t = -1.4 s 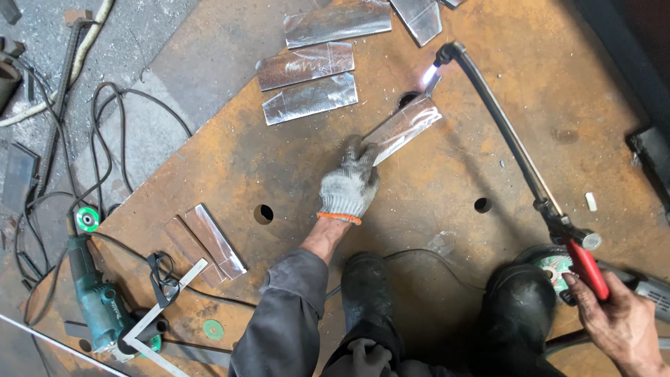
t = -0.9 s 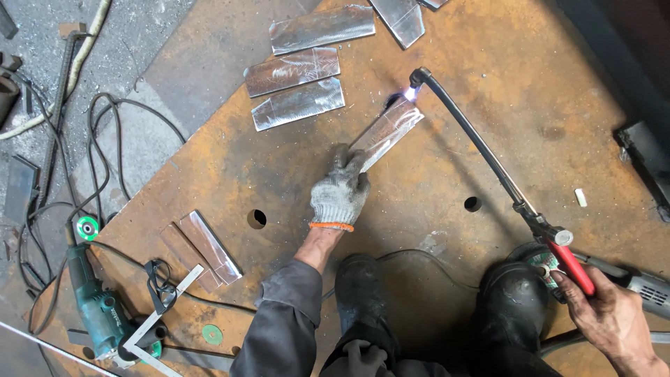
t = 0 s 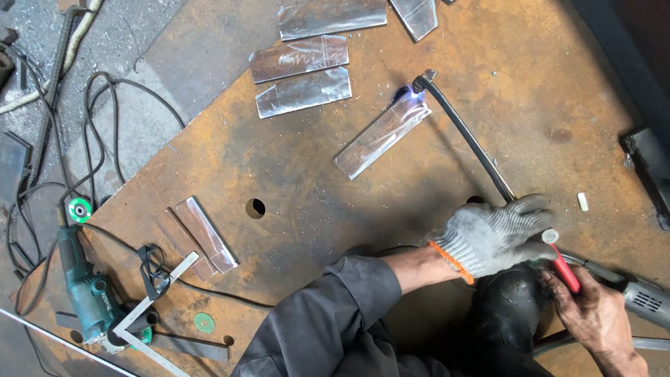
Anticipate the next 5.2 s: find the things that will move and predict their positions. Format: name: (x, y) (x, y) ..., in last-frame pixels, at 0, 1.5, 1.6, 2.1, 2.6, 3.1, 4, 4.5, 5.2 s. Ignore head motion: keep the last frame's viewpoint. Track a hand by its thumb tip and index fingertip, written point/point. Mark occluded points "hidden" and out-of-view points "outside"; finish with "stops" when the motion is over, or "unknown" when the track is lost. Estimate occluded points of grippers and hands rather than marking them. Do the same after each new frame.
left hand: (549, 263)/(546, 226) (545, 250)/(544, 218) (543, 250)/(543, 217) (544, 249)/(544, 216) (546, 245)/(550, 213) (533, 250)/(545, 231) (546, 244)/(542, 222) stops

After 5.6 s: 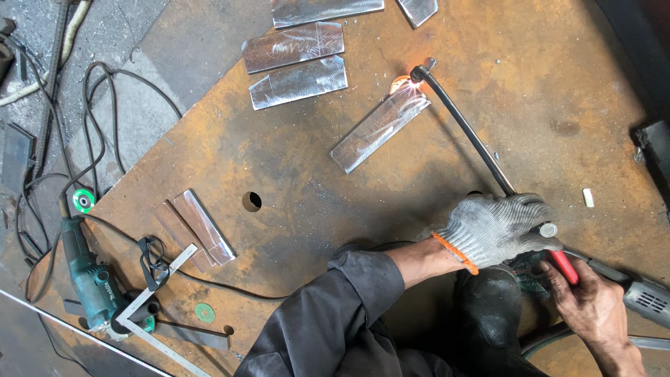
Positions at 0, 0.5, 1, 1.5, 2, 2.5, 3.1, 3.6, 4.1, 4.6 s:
left hand: (551, 246)/(545, 219) (551, 248)/(544, 215) (554, 249)/(536, 223) (551, 246)/(539, 217) (551, 249)/(537, 220) (553, 251)/(532, 223) (553, 250)/(532, 223) (550, 251)/(527, 223) (542, 251)/(544, 238) (548, 249)/(526, 223)

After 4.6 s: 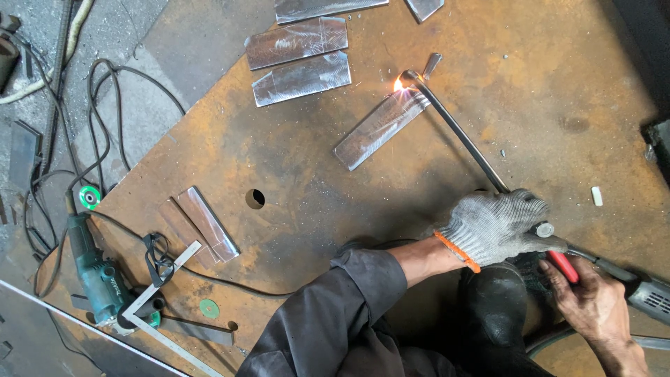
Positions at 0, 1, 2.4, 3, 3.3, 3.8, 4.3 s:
gas cutting torch with red handle: (488, 168) (484, 169) (481, 171) (487, 171) (502, 166) (599, 152) (548, 157)
flat steel plate with chalk marks: (383, 127) (383, 127) (383, 127) (383, 127) (383, 127) (392, 122) (395, 146)
left hand: (555, 249)/(532, 222) (555, 248)/(528, 224) (551, 247)/(527, 219) (559, 254)/(535, 230) (559, 267)/(566, 238) (377, 158)/(362, 125) (376, 124)/(357, 109)
right hand: (545, 271)/(561, 265) (545, 269)/(560, 264) (542, 271)/(557, 264) (546, 274)/(559, 269) (548, 278)/(564, 279) (579, 270)/(587, 267) (563, 278)/(571, 273)

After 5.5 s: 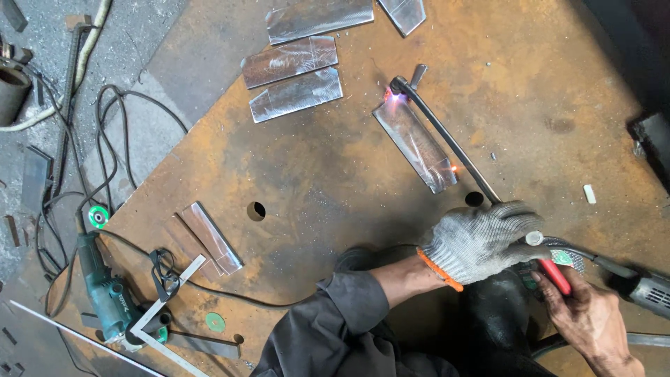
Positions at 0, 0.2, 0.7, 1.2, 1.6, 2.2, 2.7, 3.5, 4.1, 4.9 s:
left hand: (537, 262)/(533, 228) (532, 252)/(528, 224) (535, 253)/(526, 227) (535, 253)/(525, 225) (530, 250)/(530, 223) (531, 252)/(529, 220) (523, 258)/(544, 244) (537, 251)/(531, 218) (517, 244)/(512, 215) (527, 251)/(515, 223)

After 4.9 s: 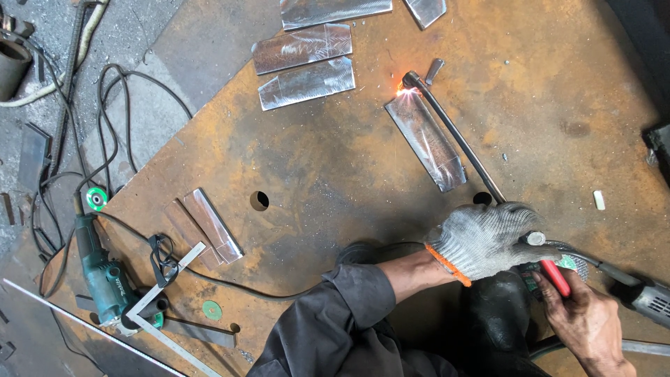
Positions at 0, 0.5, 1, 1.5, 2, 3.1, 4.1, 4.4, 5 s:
gas cutting torch with red handle: (483, 173) (484, 173) (483, 174) (485, 174) (485, 174) (488, 175) (507, 166) (589, 147) (589, 135)
flat steel plate with chalk marks: (425, 141) (425, 141) (425, 141) (425, 141) (425, 141) (425, 141) (425, 141) (424, 148) (362, 153)
left hand: (533, 253)/(521, 224) (542, 256)/(525, 228) (549, 262)/(526, 233) (551, 261)/(523, 235) (551, 262)/(524, 236) (548, 261)/(528, 232) (499, 216)/(504, 205) (428, 151)/(436, 134) (347, 159)/(344, 141)
right hand: (539, 282)/(553, 272) (540, 282)/(553, 269) (540, 282)/(554, 272) (542, 281)/(554, 271) (542, 282)/(554, 270) (544, 284)/(557, 271) (548, 282)/(562, 278) (573, 280)/(579, 283) (574, 272)/(578, 279)

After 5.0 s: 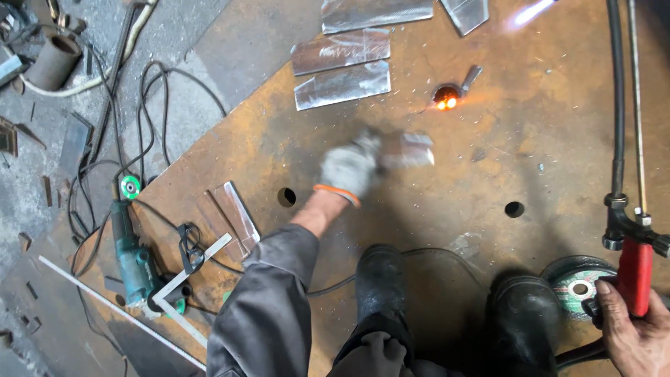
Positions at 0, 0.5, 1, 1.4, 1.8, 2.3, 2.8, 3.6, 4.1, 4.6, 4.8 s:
gas cutting torch with red handle: (628, 147) (625, 190) (622, 223) (591, 167) (558, 183) (526, 183) stops
flat steel plate with chalk marks: (389, 150) (344, 114) stops
flat steel plate with chalk marks: (237, 215) (249, 208) (295, 196) (452, 144) (438, 124) (429, 137) stops
left hand: (374, 156)/(372, 138) (268, 207)/(248, 218) (315, 199)/(289, 194) (441, 167)/(430, 141) (434, 153)/(415, 123) (582, 292)/(577, 234) (573, 272)/(583, 242) (575, 271)/(586, 241) (550, 259)/(568, 236) (560, 270)/(586, 252) (565, 273)/(595, 258)

